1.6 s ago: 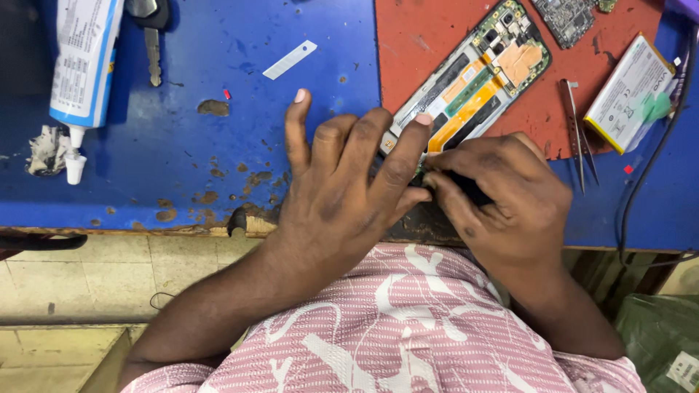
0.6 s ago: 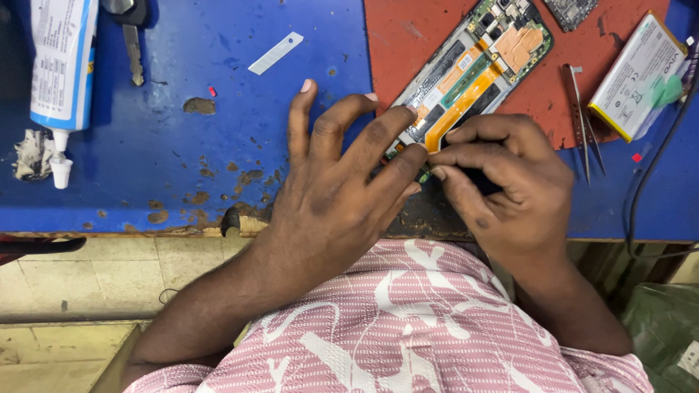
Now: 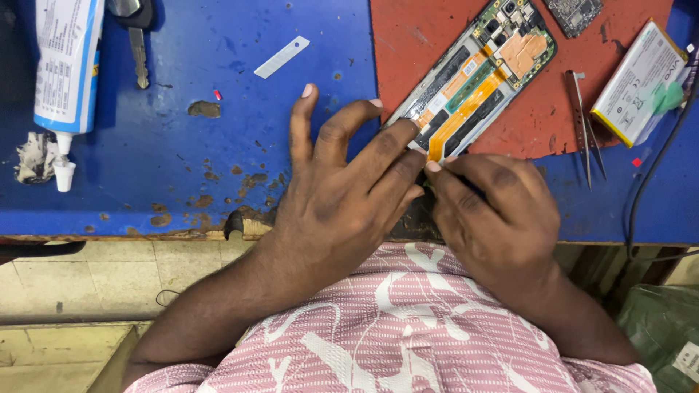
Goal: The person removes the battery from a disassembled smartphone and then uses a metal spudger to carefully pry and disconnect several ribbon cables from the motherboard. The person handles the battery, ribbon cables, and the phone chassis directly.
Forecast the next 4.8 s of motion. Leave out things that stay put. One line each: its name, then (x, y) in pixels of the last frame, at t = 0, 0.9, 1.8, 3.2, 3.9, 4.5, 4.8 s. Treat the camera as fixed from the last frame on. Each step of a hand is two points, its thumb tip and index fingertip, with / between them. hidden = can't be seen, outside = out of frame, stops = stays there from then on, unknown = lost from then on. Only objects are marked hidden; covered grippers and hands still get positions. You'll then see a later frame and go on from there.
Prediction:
opened smartphone chassis: (471, 90) (464, 99) (455, 160) (465, 143) stops
left hand: (415, 194)/(414, 156) (425, 202)/(429, 113) (382, 196)/(409, 119) (392, 205)/(394, 184) (391, 209)/(395, 184) (388, 207)/(393, 190) (386, 206)/(392, 185)
right hand: (440, 183)/(436, 165) (443, 170)/(431, 162) (464, 180)/(436, 180) (421, 174)/(417, 161) (420, 173)/(416, 160) (416, 170)/(415, 159) (416, 168)/(413, 155)

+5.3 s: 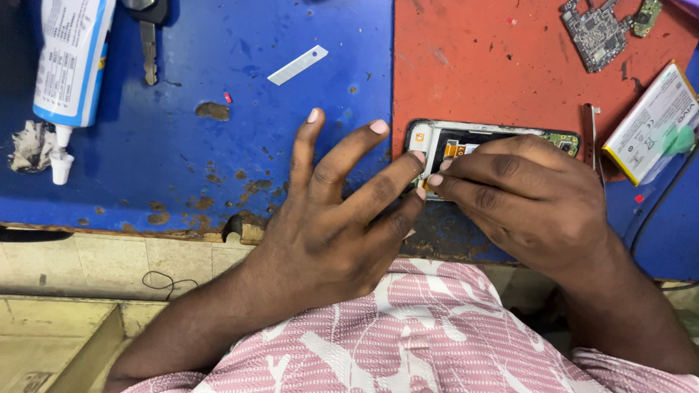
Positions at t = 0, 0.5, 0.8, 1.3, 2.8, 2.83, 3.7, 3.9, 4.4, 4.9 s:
left hand: (406, 221)/(408, 203) (412, 223)/(409, 204) (412, 224)/(405, 205) (393, 208)/(401, 184) (387, 196)/(404, 171) (389, 196)/(405, 172) (386, 201)/(407, 177) (390, 204)/(410, 178) (397, 221)/(410, 188) (392, 223)/(412, 181)
right hand: (440, 186)/(438, 175) (439, 187)/(442, 176) (439, 194)/(435, 178) (441, 194)/(432, 180) (461, 201)/(443, 183) (468, 194)/(448, 179) (432, 208)/(421, 181) (476, 218)/(456, 197) (513, 204)/(505, 189) (456, 220)/(456, 184)

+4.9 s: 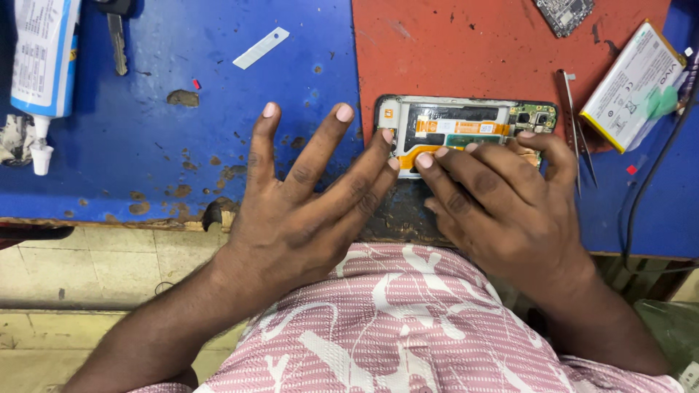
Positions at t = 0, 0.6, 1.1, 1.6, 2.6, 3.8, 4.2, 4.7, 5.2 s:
opened smartphone chassis: (464, 140) (464, 138) (467, 131) (469, 138) (464, 143) (464, 144) (460, 143) (509, 182) (495, 194)
left hand: (369, 210)/(385, 168) (364, 203)/(389, 165) (369, 198)/(392, 163) (363, 208)/(394, 166) (352, 207)/(389, 172) (352, 209)/(384, 171) (379, 182)/(408, 99) (487, 261)/(444, 174) (481, 261)/(452, 164)
right hand: (433, 203)/(428, 167) (420, 205)/(427, 165) (415, 205)/(429, 156) (411, 204)/(429, 160) (409, 211)/(409, 173) (403, 212)/(407, 167) (403, 202)/(419, 164) (450, 226)/(495, 213) (451, 229)/(495, 219)

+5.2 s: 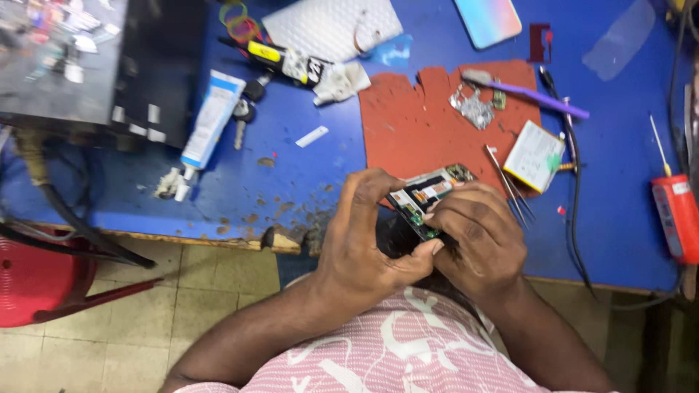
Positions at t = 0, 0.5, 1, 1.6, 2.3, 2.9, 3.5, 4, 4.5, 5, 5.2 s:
opened smartphone chassis: (433, 199) (412, 201) (410, 188) (411, 198) (410, 200) (412, 197) (420, 208) (398, 174) (399, 167) (393, 167) (401, 158)
metal tweezers: (508, 183) (508, 183) (508, 183) (508, 183) (508, 183) (508, 183) (508, 183) (508, 183) (508, 183) (518, 166) (519, 174)
white phone battery with yellow edge: (534, 156) (534, 156) (534, 156) (534, 156) (534, 156) (534, 156) (534, 156) (534, 156) (534, 156) (551, 132) (543, 127)
left hand: (435, 246)/(400, 176) (409, 224)/(420, 218) (404, 225)/(423, 210) (400, 233)/(418, 219) (408, 247)/(423, 233) (416, 243)/(416, 228) (376, 201)/(354, 134) (411, 209)/(404, 169) (416, 205)/(412, 162) (417, 224)/(394, 153) (425, 239)/(408, 156)
right hand: (416, 230)/(436, 214) (454, 225)/(461, 212) (442, 220)/(458, 209) (427, 246)/(445, 222) (427, 261)/(441, 232) (422, 246)/(436, 224) (441, 262)/(442, 268) (432, 237)/(423, 237) (423, 229)/(426, 208) (515, 183)/(530, 172) (527, 178)/(538, 171)

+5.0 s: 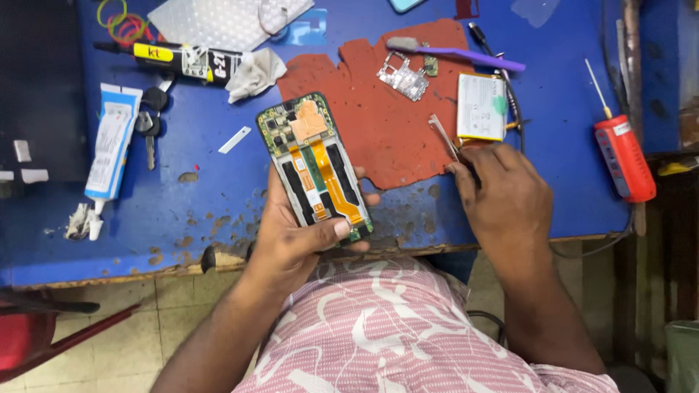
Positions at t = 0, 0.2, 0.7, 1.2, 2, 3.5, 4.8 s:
opened smartphone chassis: (315, 169) (320, 159) (321, 161) (336, 169) (338, 166) (332, 163) (326, 161)
metal tweezers: (450, 147) (449, 156) (446, 182) (403, 178) (400, 184) (407, 187) (413, 189)
left hand: (346, 225)/(317, 154) (358, 239)/(331, 155) (354, 226)/(318, 153) (354, 231)/(328, 164) (352, 230)/(331, 168) (354, 229)/(328, 167) (351, 224)/(321, 164)
right hand: (452, 164)/(465, 151) (464, 157)/(474, 148) (417, 191)/(428, 180) (383, 188)/(395, 170) (377, 195)/(390, 183) (383, 203)/(396, 187) (384, 205)/(398, 195)

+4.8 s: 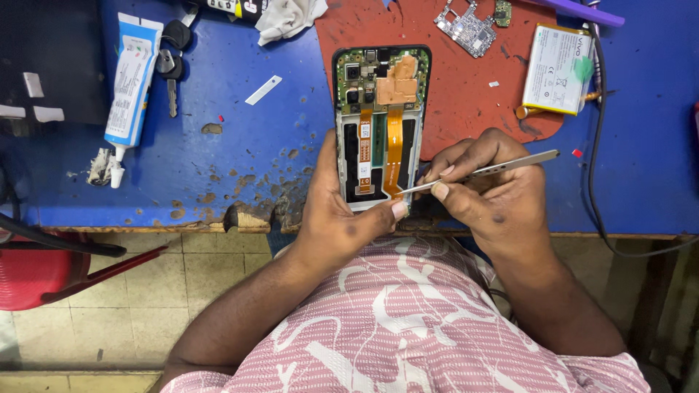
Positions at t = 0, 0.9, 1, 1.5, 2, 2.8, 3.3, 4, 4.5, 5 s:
opened smartphone chassis: (380, 131) (368, 126) (362, 128) (368, 130) (374, 130) (377, 142) (381, 146) (379, 146) stops
metal tweezers: (479, 172) (545, 162) (527, 172) (473, 201) (420, 229) (543, 160) (478, 161) (473, 160) (471, 158) (427, 220)
left hand: (400, 204)/(373, 134) (384, 179)/(359, 128) (386, 172)/(364, 122) (388, 172)/(367, 123) (384, 182)/(372, 139) (392, 190)/(378, 137) (397, 187)/(381, 136) (397, 186)/(379, 138) (392, 180)/(377, 139) (389, 177)/(376, 138)
right hand: (439, 186)/(457, 177) (513, 159)/(504, 168) (492, 168)/(485, 171) (443, 183)/(442, 170) (404, 207)/(385, 168) (580, 137)/(515, 160) (442, 170)/(449, 158) (440, 172)/(448, 158) (435, 171)/(446, 154) (411, 202)/(399, 170)

